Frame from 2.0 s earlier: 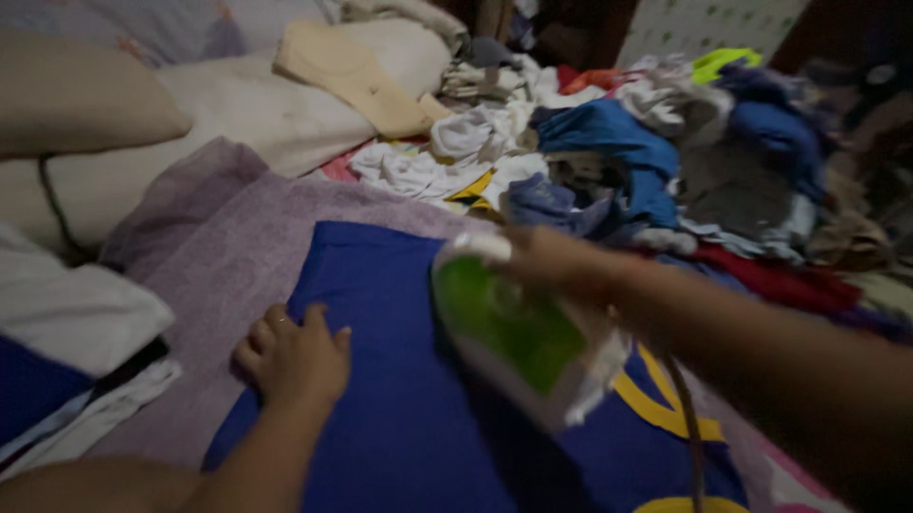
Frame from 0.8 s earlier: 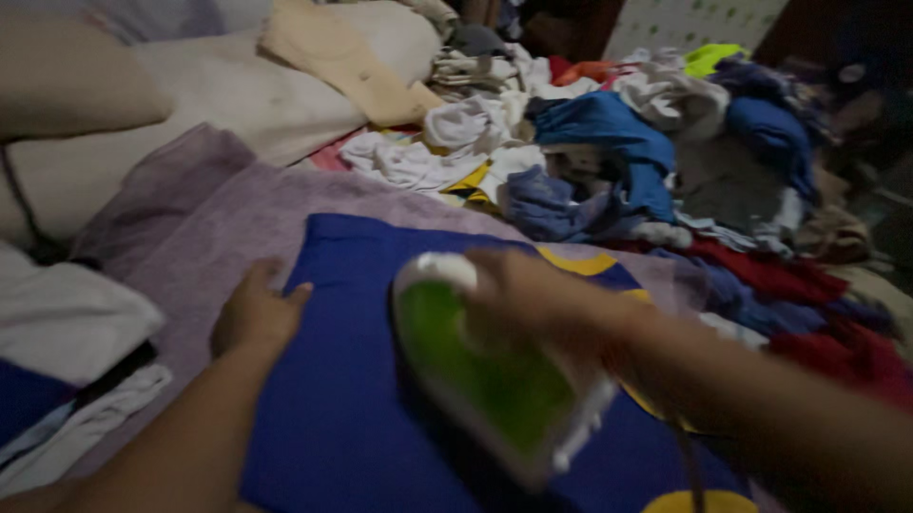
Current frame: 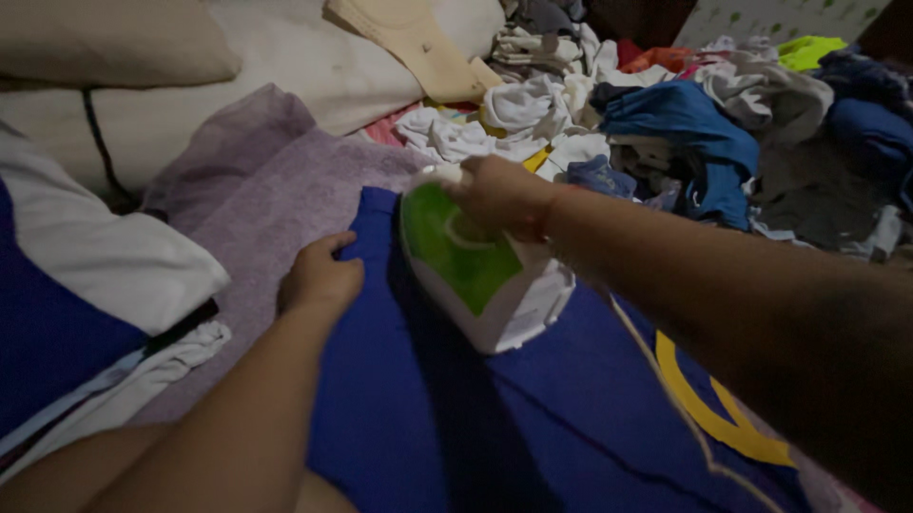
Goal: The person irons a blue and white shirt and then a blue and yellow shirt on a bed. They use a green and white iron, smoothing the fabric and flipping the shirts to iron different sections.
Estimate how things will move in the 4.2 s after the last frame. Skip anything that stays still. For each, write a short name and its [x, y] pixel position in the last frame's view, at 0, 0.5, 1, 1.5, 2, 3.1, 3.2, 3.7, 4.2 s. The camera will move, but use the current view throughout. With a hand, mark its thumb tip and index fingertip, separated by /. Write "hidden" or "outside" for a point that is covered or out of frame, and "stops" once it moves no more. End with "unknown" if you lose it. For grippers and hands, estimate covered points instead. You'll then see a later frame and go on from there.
green and white iron: [481, 259] [529, 393] [446, 256] [500, 379] [448, 281] [549, 278] [576, 306] [702, 420] [658, 315]
left hand: [357, 265]/[349, 234] [352, 270]/[354, 246] [345, 259]/[346, 239] [342, 263]/[345, 239] [350, 269]/[351, 243] [457, 307]/[449, 275] [461, 313]/[454, 277] [547, 344]/[551, 297] [539, 336]/[548, 297]
right hand: [440, 189]/[459, 185] [473, 315]/[480, 274] [409, 183]/[428, 183] [448, 303]/[450, 265] [409, 214]/[420, 185] [510, 215]/[521, 202] [540, 241]/[548, 223] [663, 330]/[666, 302] [625, 247]/[632, 230]

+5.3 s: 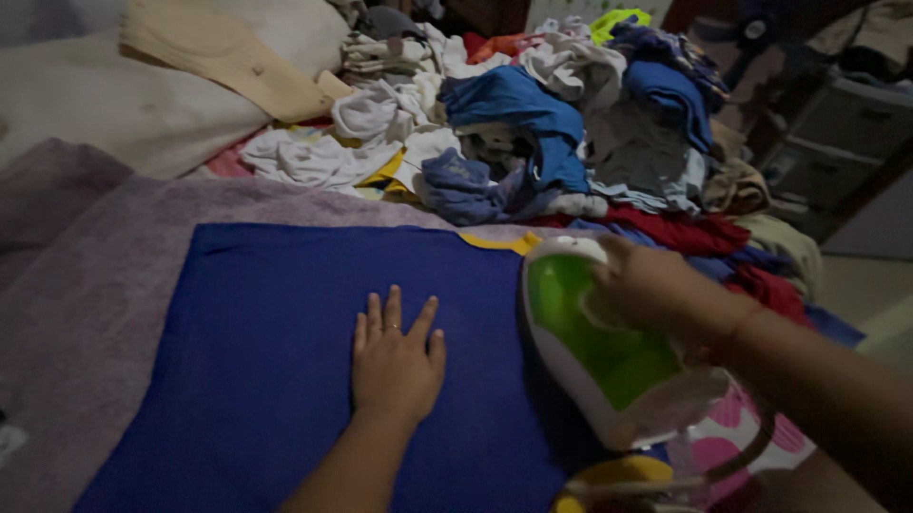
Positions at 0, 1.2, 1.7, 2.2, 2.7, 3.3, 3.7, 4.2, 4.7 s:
green and white iron: [611, 342] [623, 301] [692, 327] [847, 492] stops
blue sleeveless shirt with yellow trim: [378, 378] [378, 378] [378, 378] [378, 378] [394, 387] [406, 467] outside [820, 506] [523, 468]
left hand: [440, 332]/[433, 291] [441, 330]/[432, 291] [412, 344]/[392, 296] [317, 366]/[281, 317] [228, 371]/[180, 327] [265, 482]/[252, 496] [439, 197]/[508, 275] [633, 482]/[661, 511] [405, 422]/[435, 441]
right hand: [588, 284]/[587, 257] [597, 235]/[605, 215] [659, 265]/[656, 232] [591, 375]/[608, 324] [582, 411]/[605, 401] [577, 264]/[575, 264] [721, 206]/[673, 188] [721, 174]/[680, 152] [655, 122]/[596, 101]

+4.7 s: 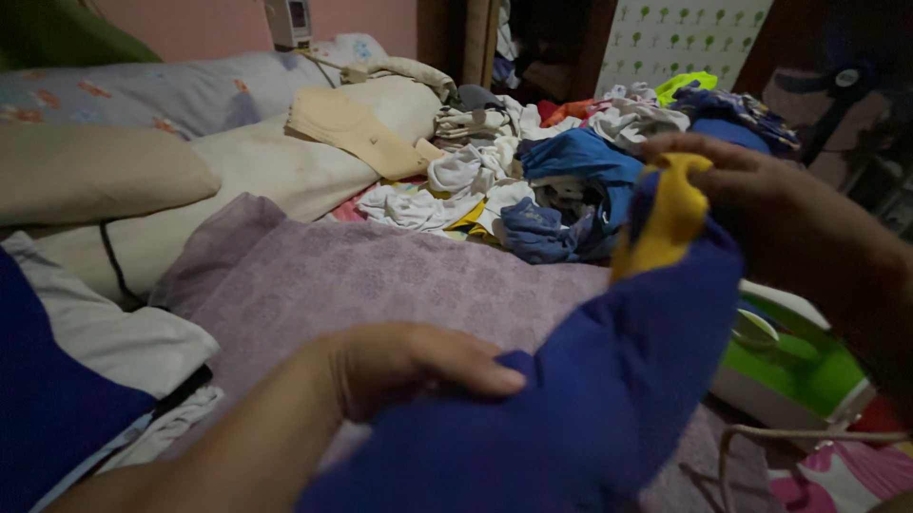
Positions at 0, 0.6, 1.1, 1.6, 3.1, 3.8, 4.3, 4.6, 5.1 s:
blue sleeveless shirt with yellow trim: [585, 406] [578, 383] [494, 393] [468, 392] [482, 399] [466, 406] [483, 404] [483, 404] [485, 387]
left hand: [499, 380]/[519, 404] [508, 340]/[545, 356] [387, 242]/[391, 207] [372, 237]/[362, 217] [352, 436]/[356, 426] [628, 475]/[605, 410] [507, 361]/[488, 330] [452, 318]/[432, 286] [398, 255]/[388, 258]
right hand: [688, 174]/[644, 160] [672, 212]/[641, 172] [736, 308]/[715, 294] [583, 269]/[596, 264] [665, 461]/[678, 434] [611, 337]/[614, 342] [518, 354]/[518, 319] [556, 291]/[576, 273] [586, 267]/[590, 265]

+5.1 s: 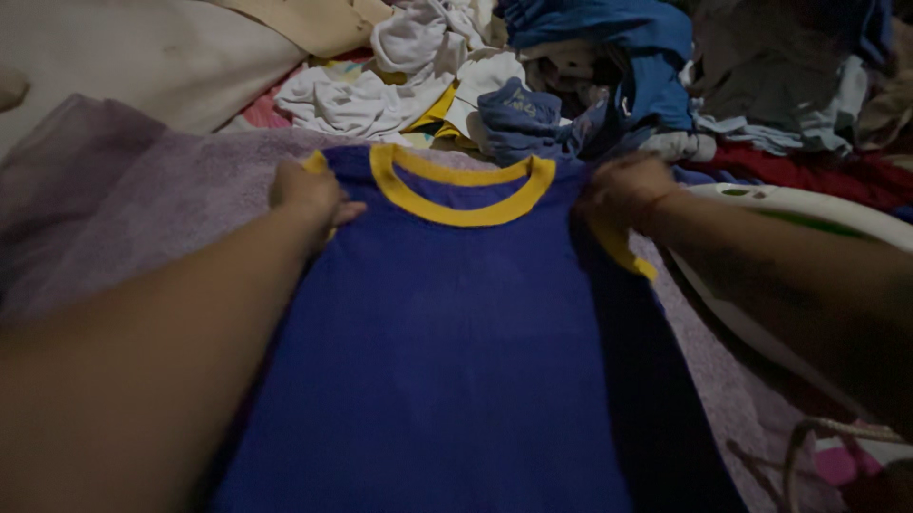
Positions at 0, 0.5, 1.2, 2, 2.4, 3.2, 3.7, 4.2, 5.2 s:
green and white iron: [799, 249] [799, 249] [771, 279] [728, 261] [605, 348] [611, 302] [590, 252] [616, 323] [630, 341]
blue sleeveless shirt with yellow trim: [464, 342] [458, 382] stops
left hand: [332, 177]/[321, 180] [436, 301]/[399, 254] [739, 259]/[695, 260] [692, 274]/[633, 215] [553, 312]/[531, 276] [467, 377]/[448, 314] [467, 370]/[446, 310] stops
right hand: [588, 176]/[592, 171] [534, 300]/[538, 241] [829, 242]/[833, 215] [780, 211]/[782, 223] [594, 292]/[606, 304] [609, 248]/[614, 211] [574, 181]/[592, 175] [606, 259]/[621, 240] [612, 274]/[622, 244]

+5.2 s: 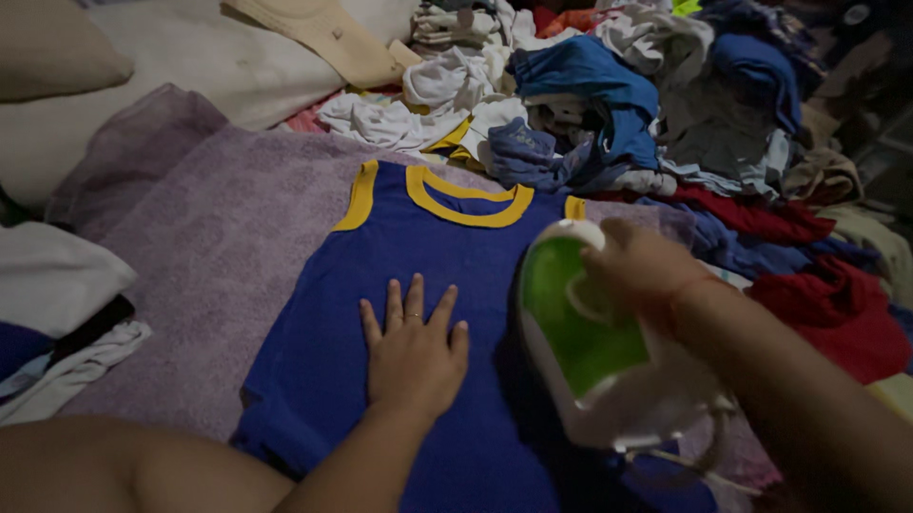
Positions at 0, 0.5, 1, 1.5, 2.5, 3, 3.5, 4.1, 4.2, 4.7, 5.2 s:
green and white iron: [602, 335] [571, 262] [584, 331] [557, 285] [521, 267] [509, 295] [492, 274] [481, 284] [461, 253] [485, 315] [442, 256]
left hand: [462, 326]/[449, 281] [459, 324]/[447, 280] [458, 324]/[446, 282] [440, 318]/[435, 280] [397, 311]/[389, 271] [386, 287]/[365, 259] [325, 276]/[328, 255] [331, 269]/[335, 251] [329, 264]/[333, 249] [306, 265]/[316, 243] [309, 287]/[298, 287]
right hand: [588, 255]/[597, 239] [558, 191]/[577, 194] [560, 256]/[562, 228] [533, 223]/[526, 206] [499, 208]/[496, 195] [483, 232]/[487, 203] [466, 216]/[457, 193] [445, 222]/[448, 194] [424, 198]/[429, 175] [446, 252]/[439, 211] [410, 202]/[424, 180]

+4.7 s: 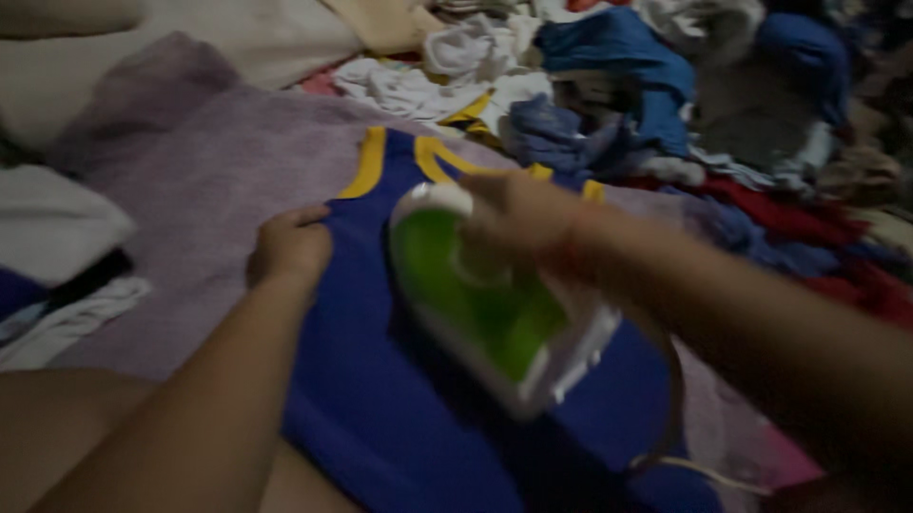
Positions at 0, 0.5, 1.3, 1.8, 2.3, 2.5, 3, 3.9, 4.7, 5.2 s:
green and white iron: [496, 299] [454, 235] [462, 302] [467, 322] [426, 301] [415, 293] [478, 347] [570, 357] [595, 352] [565, 250]
left hand: [312, 234]/[324, 211] [314, 256]/[303, 256] [291, 239]/[274, 249] [294, 243]/[286, 252] [284, 274]/[269, 279] [274, 277]/[264, 282] [309, 240]/[313, 220] [415, 280]/[404, 243] [444, 293]/[425, 256] [466, 305]/[456, 262]
right hand: [461, 230]/[455, 186] [425, 176]/[441, 153] [420, 243]/[418, 195] [440, 268]/[406, 215] [384, 245]/[370, 192] [371, 236]/[351, 189] [451, 292]/[447, 239] [544, 289]/[546, 230] [580, 280]/[589, 247] [541, 186]/[556, 175]

